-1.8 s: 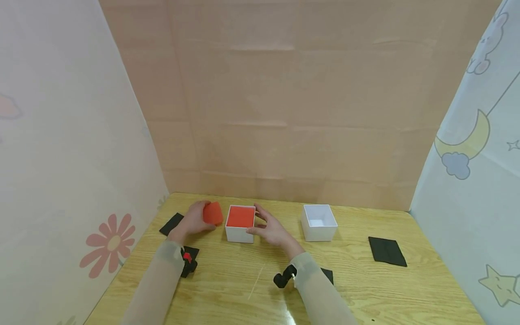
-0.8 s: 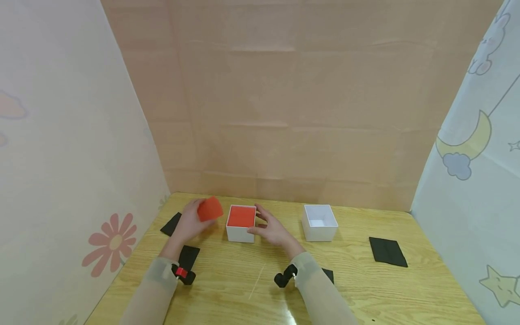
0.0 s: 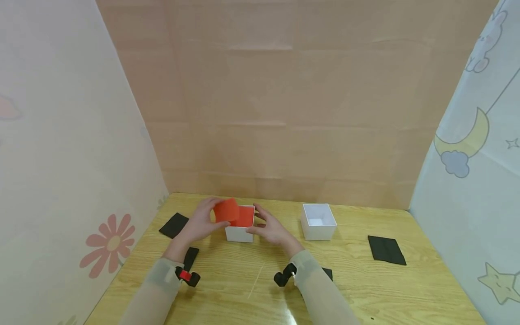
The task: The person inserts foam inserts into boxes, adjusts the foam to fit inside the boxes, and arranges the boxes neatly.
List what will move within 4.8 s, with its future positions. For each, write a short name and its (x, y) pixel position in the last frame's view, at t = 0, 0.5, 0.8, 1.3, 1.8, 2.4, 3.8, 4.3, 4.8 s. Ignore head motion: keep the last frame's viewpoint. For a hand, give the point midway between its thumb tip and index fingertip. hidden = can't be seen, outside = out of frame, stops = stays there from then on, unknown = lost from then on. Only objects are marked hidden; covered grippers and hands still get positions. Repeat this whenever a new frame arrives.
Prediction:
red foam square: (227, 210) (233, 210) (237, 211) (238, 210) (240, 213) stops
left hand: (229, 214) (236, 214) (240, 213) (242, 213) (243, 214) (245, 215) (247, 217) (242, 212) (231, 212)

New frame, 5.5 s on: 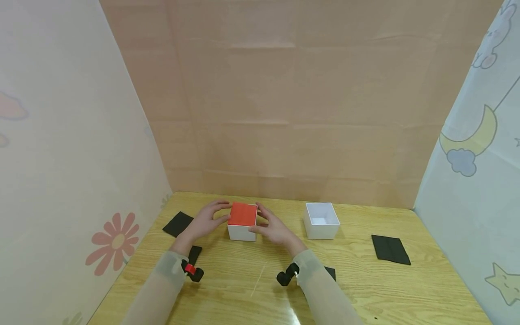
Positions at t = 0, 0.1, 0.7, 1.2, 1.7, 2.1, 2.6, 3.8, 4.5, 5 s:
left hand: (234, 213) (234, 214) (235, 215) (236, 215) (237, 216) (237, 217) (238, 218) (248, 217) (240, 214) (218, 220)

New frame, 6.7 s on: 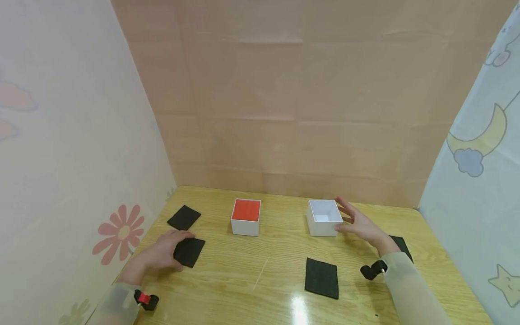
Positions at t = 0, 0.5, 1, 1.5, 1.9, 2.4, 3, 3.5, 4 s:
black foam square: (188, 252) (189, 251) (192, 251) (195, 248) (197, 247) (198, 248) (198, 246) (210, 233) (234, 219)
left hand: (191, 256) (192, 257) (194, 257) (197, 252) (198, 251) (195, 252) (197, 250) (203, 236) (227, 221)

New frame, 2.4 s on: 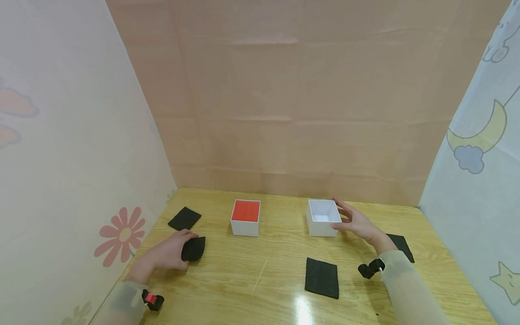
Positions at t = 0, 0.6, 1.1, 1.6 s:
black foam square: (193, 248) (194, 246) (202, 232) (224, 215)
left hand: (195, 253) (198, 251) (203, 237) (226, 222)

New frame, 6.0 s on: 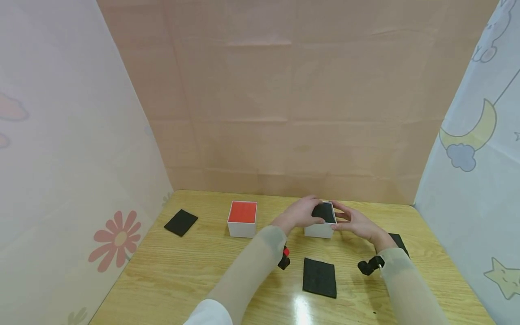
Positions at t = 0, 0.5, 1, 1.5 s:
left hand: (330, 214) (321, 212) (318, 214) (316, 214)

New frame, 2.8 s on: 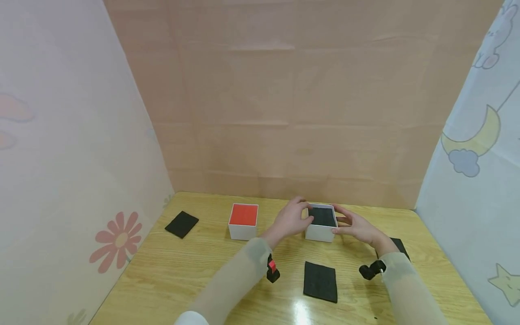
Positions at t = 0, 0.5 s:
left hand: (318, 215) (304, 219)

